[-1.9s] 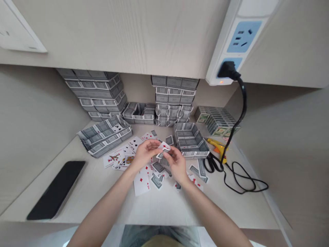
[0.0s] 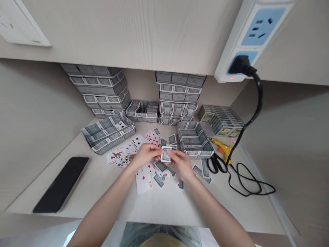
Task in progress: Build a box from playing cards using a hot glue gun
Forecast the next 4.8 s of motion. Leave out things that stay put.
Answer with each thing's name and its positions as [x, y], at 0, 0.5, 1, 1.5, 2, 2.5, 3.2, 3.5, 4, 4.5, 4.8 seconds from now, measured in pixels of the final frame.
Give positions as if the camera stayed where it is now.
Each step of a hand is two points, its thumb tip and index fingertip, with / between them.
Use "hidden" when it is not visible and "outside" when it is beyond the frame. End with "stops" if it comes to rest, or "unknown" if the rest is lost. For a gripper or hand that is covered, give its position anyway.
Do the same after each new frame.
left hand: [165, 152]/[164, 154] [166, 150]/[163, 155] [167, 151]/[162, 160] [167, 151]/[160, 159] [167, 150]/[160, 159] [167, 151]/[162, 160] [170, 153]/[165, 163] [167, 149]/[164, 160] [166, 150]/[166, 151] [166, 151]/[162, 157] [167, 152]/[160, 159]
right hand: [170, 152]/[167, 154] [170, 152]/[167, 154] [172, 151]/[169, 154] [172, 151]/[168, 152] [171, 151]/[167, 153] [171, 151]/[167, 153] [174, 151]/[171, 157] [173, 150]/[171, 158] [170, 152]/[171, 162] [166, 156]/[169, 166] [166, 156]/[168, 165]

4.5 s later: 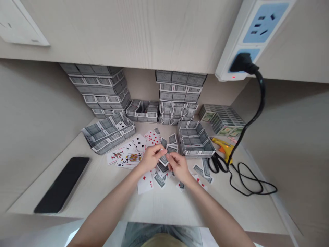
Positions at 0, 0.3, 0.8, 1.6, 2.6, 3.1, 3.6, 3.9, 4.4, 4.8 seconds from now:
stack of playing cards: [130, 154] [130, 154] [130, 154] [130, 154] [130, 154] [127, 154] [127, 153] [133, 151] [141, 157] [142, 155]
left hand: [167, 151]/[163, 156] [167, 151]/[160, 159] [168, 151]/[161, 158] [166, 147]/[161, 156] [161, 151]/[168, 148] [159, 149]/[160, 141] [156, 147]/[155, 144] [162, 133]/[157, 127] [153, 133]/[153, 132] [151, 151]/[151, 146]
right hand: [167, 155]/[169, 165] [167, 156]/[168, 165] [166, 157]/[164, 163] [166, 155]/[169, 165] [169, 156]/[165, 152] [162, 164]/[158, 162] [162, 164]/[157, 163] [162, 164]/[157, 163] [162, 164]/[156, 162] [151, 182]/[148, 164]

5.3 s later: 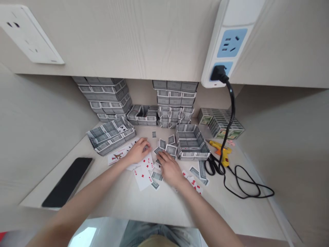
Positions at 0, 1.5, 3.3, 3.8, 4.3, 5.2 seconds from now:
folded playing card: [159, 151] [160, 142] stops
stack of playing cards: [135, 158] [131, 153] [138, 152] [138, 149] [140, 144] [140, 145]
left hand: [151, 148]/[150, 147] [132, 166]/[127, 149] [141, 165]/[136, 144] [141, 162]/[133, 149] [144, 155]/[139, 146] [140, 147]/[138, 143]
right hand: [162, 167]/[156, 156] [157, 167]/[155, 163] [141, 157]/[147, 142] [140, 158]/[141, 147] [141, 153]/[144, 144] [142, 150]/[146, 142]

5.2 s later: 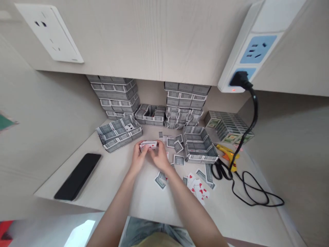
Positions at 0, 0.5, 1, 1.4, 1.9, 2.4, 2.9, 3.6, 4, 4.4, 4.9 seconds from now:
stack of playing cards: [149, 145] [150, 148] [149, 148] [150, 150] [147, 149] [151, 149] [148, 152] [144, 151] [145, 151] [148, 143] [139, 147]
left hand: [148, 147]/[146, 142] [138, 147]/[146, 143] [139, 142]/[148, 146] [155, 149]/[152, 144] [147, 146]/[146, 146] [147, 147]/[146, 145] [140, 149]/[138, 145] [149, 151]/[144, 148] [149, 153]/[145, 148] [150, 150]/[149, 140] [155, 143]/[156, 136]
right hand: [150, 150]/[154, 142] [159, 145]/[151, 145] [148, 155]/[150, 144] [150, 155]/[146, 149] [156, 146]/[151, 150] [157, 145]/[155, 145] [149, 160]/[145, 149] [149, 159]/[145, 153] [162, 153]/[157, 150] [161, 160]/[154, 162] [191, 173]/[183, 171]

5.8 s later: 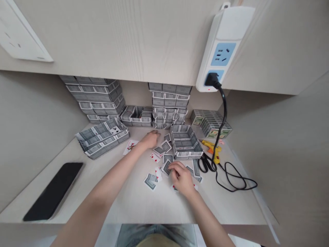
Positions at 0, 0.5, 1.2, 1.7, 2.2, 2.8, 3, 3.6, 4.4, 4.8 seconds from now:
folded playing card: [159, 150] [159, 150] [159, 150] [153, 150] [149, 142] [135, 136] [136, 136] [139, 140] stops
folded playing card: hidden hidden [156, 138] [156, 138] [156, 138] [156, 138] [155, 138] [142, 137] hidden hidden
folded playing card: hidden hidden [162, 137] [162, 137] hidden hidden hidden hidden [159, 142] [151, 141]
left hand: [156, 141]/[163, 136] [167, 153]/[167, 143] [149, 149]/[148, 137] [144, 149]/[147, 143] [142, 150]/[146, 143] [134, 140]/[138, 139] [133, 138]/[138, 139] [137, 139]/[143, 140] [136, 140]/[138, 140] [138, 142]/[140, 137]
right hand: [175, 172]/[168, 171] [174, 172]/[168, 172] [165, 168]/[158, 165] [153, 153]/[156, 154] [158, 142]/[155, 142] [154, 137]/[149, 135] [156, 146]/[152, 142] [151, 140]/[145, 140] [159, 146]/[156, 145] [152, 138]/[152, 138]

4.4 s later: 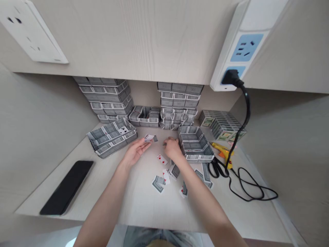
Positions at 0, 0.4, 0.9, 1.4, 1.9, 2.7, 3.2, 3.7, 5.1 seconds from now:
folded playing card: [149, 139] [150, 139] [154, 143] [155, 143] [155, 142] [156, 145] [154, 142] stops
folded playing card: [176, 160] [176, 160] [176, 160] [174, 163] [167, 144] [157, 145] hidden hidden hidden
folded playing card: [168, 143] [160, 142] [155, 143] hidden hidden hidden hidden hidden hidden
left hand: [144, 140]/[146, 140] [147, 142]/[148, 137] [151, 145]/[154, 140] [152, 146]/[155, 141] [151, 145]/[153, 139] [155, 151]/[155, 140] [150, 142]/[153, 139] stops
right hand: [166, 147]/[164, 146] [161, 139]/[160, 138] [160, 145]/[163, 137] [173, 174]/[169, 160] [168, 140]/[170, 142] [161, 141]/[161, 143] [193, 155]/[193, 148] [207, 150]/[206, 149] [201, 180]/[203, 165]

